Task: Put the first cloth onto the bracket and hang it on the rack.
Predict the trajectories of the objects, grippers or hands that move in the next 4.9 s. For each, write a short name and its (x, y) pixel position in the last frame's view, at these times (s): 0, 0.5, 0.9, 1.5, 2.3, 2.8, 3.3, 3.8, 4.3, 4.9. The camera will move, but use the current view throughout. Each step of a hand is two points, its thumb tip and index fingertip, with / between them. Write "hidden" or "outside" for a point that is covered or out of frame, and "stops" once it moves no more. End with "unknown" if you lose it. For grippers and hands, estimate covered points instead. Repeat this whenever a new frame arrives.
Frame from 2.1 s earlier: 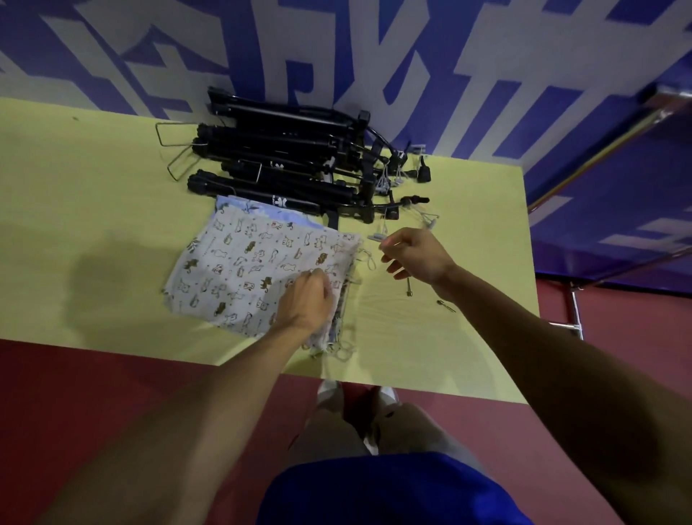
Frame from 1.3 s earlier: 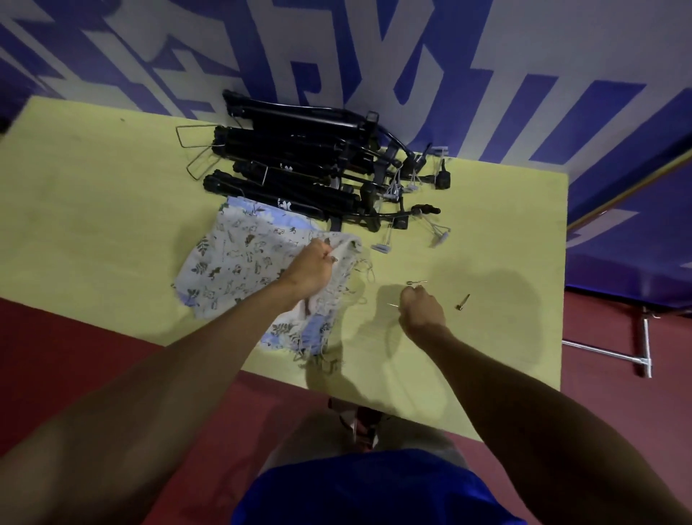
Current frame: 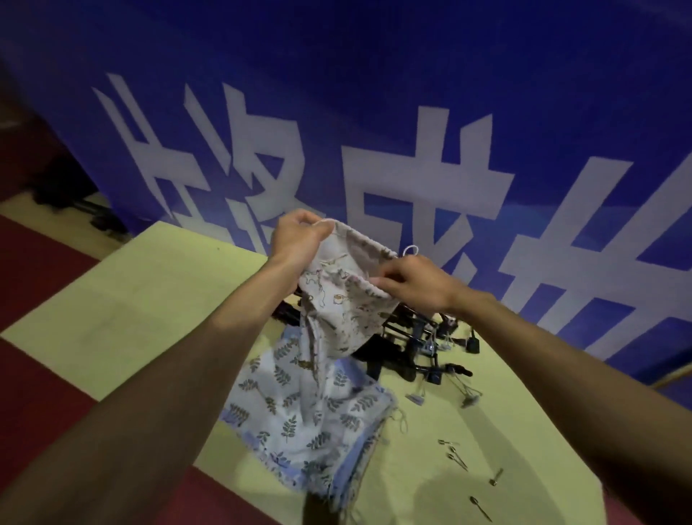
white animal-print drawstring bag: (341, 292) (336, 348) (348, 371) (334, 375) (337, 378) (340, 388) (316, 379) (330, 371) (342, 371) (331, 372)
black hand pump with hose: hidden hidden (348, 328) (356, 323) (431, 362) (412, 377) (374, 379) (396, 384) (404, 387) (397, 383)
left hand: (333, 218)/(327, 225) (347, 306)/(341, 313) (343, 329)/(335, 343) (331, 335)/(332, 343) (331, 327)/(334, 327) (372, 348)/(372, 354) (366, 347)/(371, 354) (386, 344)/(388, 350) (402, 354)/(398, 357) (396, 346)/(395, 348)
right hand: (369, 279)/(383, 297) (391, 322)/(388, 328) (385, 338)/(384, 326) (387, 355)/(388, 328) (502, 392)/(482, 377) (461, 406)/(451, 398) (377, 397)/(375, 379) (418, 371)/(409, 368) (434, 359)/(424, 355) (410, 357)/(410, 363)

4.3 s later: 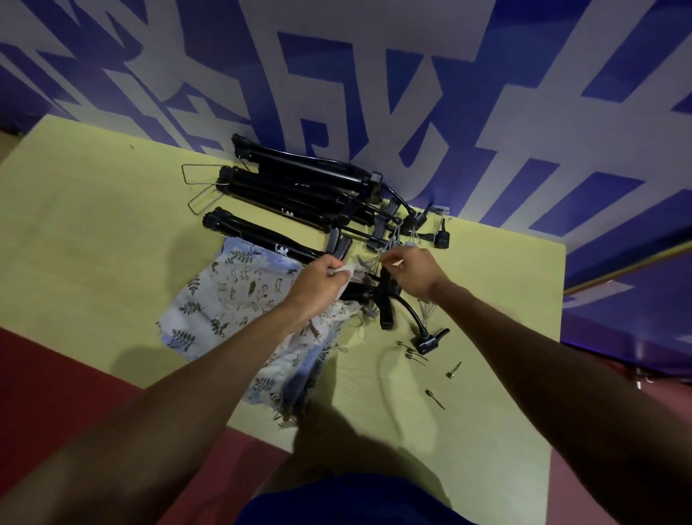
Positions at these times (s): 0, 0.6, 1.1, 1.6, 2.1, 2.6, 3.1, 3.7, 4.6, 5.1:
white animal-print drawstring bag: (276, 292) (269, 295) (291, 299) (311, 304) (314, 308) (319, 297) (314, 302) (325, 229) (638, 277) outside
black hand pump with hose: (362, 293) (351, 290) (346, 296) (350, 292) (350, 292) (354, 295) (364, 307) (352, 225) hidden outside
left hand: (350, 265)/(346, 267) (341, 256)/(342, 258) (327, 259)/(327, 264) (328, 247)/(328, 251) (333, 250)/(332, 254) (324, 243)/(327, 245) (320, 241)/(321, 242) (298, 110)/(313, 105) outside outside
right hand: (392, 264)/(382, 260) (366, 262)/(366, 269) (373, 265)/(369, 265) (372, 265)/(371, 264) (358, 276)/(363, 276) (374, 252)/(365, 256) (328, 283)/(337, 270) (301, 90)/(285, 74) unknown

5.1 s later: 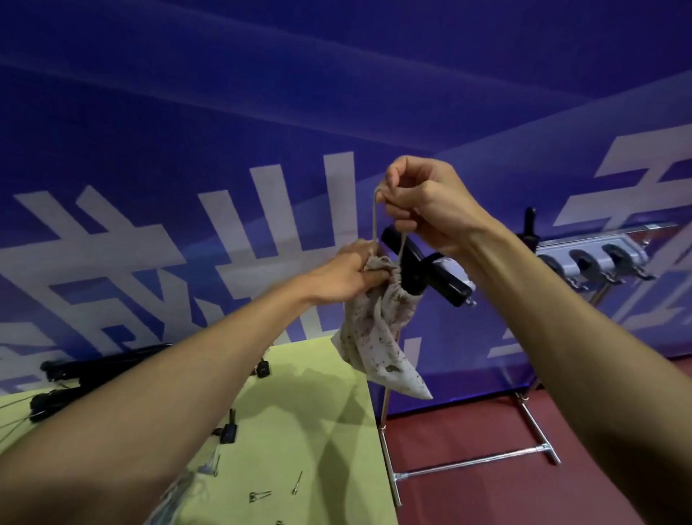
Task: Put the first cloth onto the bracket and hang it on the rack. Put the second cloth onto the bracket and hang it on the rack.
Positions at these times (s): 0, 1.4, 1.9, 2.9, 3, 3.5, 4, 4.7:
white animal-print drawstring bag: (376, 330) (443, 374) (429, 373) stops
black hand pump with hose: (419, 276) (483, 317) (463, 312) hidden hidden hidden hidden hidden
metal inflation needle: (241, 499) (241, 499) (241, 499) (241, 499) (241, 499) hidden hidden (257, 445)
left hand: (398, 273)/(391, 268) (458, 307)/(468, 316) (386, 277)/(397, 277) (99, 472)/(101, 471) (114, 490)/(101, 498) outside (80, 517)/(89, 510) (110, 469)/(104, 490)
right hand: (389, 201)/(394, 188) (472, 302)/(473, 303) (416, 269)/(413, 271) (155, 436)/(163, 444) (174, 440)/(183, 451) (243, 500)/(235, 482) (251, 476)/(252, 470) (249, 471)/(255, 452)

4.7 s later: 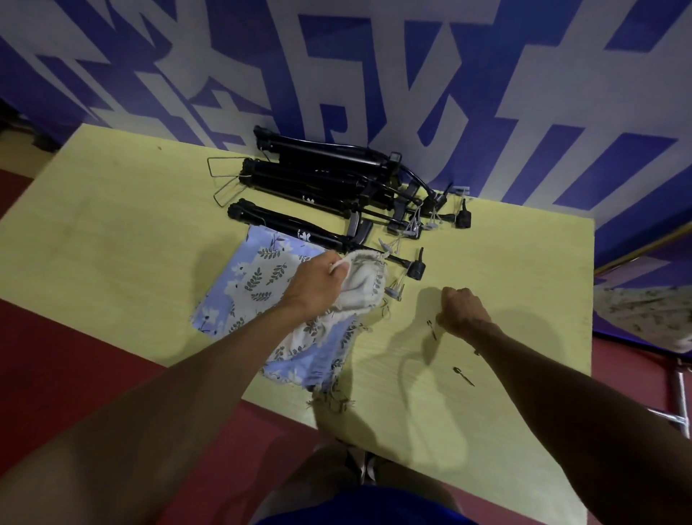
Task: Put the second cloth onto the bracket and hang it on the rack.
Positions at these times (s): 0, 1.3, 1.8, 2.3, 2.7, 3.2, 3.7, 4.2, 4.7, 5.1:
white leaf-print drawstring bag: (297, 292) (190, 229) (237, 268) (235, 268) (245, 274) (245, 275) (228, 279) (239, 282) (264, 282) (260, 285)
black hand pump with white logo: (297, 229) (297, 229) (287, 223) (282, 214) (295, 214) (348, 270) (331, 290) (336, 279) (346, 289) (381, 312)
metal inflation needle: (446, 294) (327, 206) (365, 253) (393, 287) hidden hidden hidden hidden hidden hidden
left hand: (345, 260)/(340, 277) (266, 179)/(266, 179) (271, 223)/(275, 232) (261, 225)/(269, 234) (258, 233)/(267, 233) (239, 231)/(248, 225) (296, 226)/(305, 223) (306, 240)/(315, 241) (323, 258)/(328, 259) (324, 263)/(321, 252)
right hand: (438, 315)/(442, 300) (327, 199)/(326, 207) (337, 242)/(331, 221) (320, 228)/(321, 210) (345, 242)/(351, 204) (418, 315)/(408, 289) (380, 311)/(373, 297) (341, 295)/(334, 276) (363, 277)/(358, 283) (333, 298)/(330, 284)

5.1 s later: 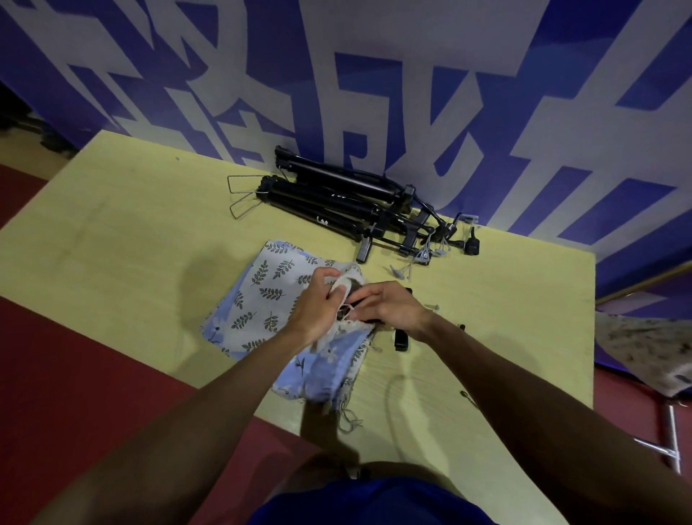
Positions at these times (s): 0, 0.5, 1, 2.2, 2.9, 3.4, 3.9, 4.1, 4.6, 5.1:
white leaf-print drawstring bag: (281, 301) (289, 297) (283, 298) (306, 280) (390, 204) (492, 234) (605, 317) (625, 340) outside outside
black hand pump with white logo: (398, 333) (391, 316) (389, 318) (373, 232) (463, 114) (632, 158) outside outside outside outside
left hand: (343, 283)/(340, 271) (382, 301)/(373, 310) (369, 287)/(388, 256) (332, 208)/(334, 210) (437, 53)/(440, 67) (635, 100)/(651, 81) outside outside outside outside
right hand: (350, 317)/(347, 303) (399, 296)/(389, 281) (383, 290)/(391, 284) (329, 172)/(346, 203) outside outside outside outside outside outside

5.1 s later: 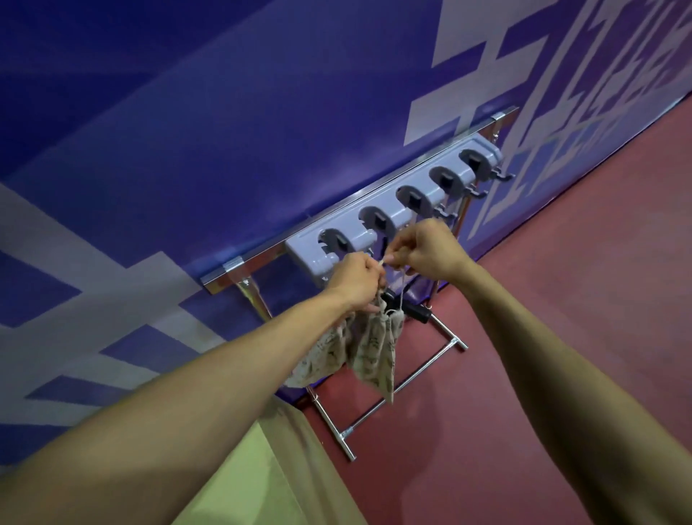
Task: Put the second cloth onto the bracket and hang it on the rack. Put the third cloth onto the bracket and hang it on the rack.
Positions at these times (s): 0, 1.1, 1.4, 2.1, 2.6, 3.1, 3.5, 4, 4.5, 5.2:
white leaf-print drawstring bag: (376, 349) (357, 344) (357, 344) (357, 344) (357, 344) (357, 344) (357, 344) hidden hidden hidden
black hand pump with white logo: (405, 306) (379, 309) (379, 309) hidden hidden hidden hidden hidden hidden hidden
left hand: (376, 269)/(388, 279) (67, 382)/(73, 361) outside outside outside outside outside outside outside outside
right hand: (385, 258)/(387, 259) (135, 375)/(123, 378) outside outside outside outside outside outside outside outside

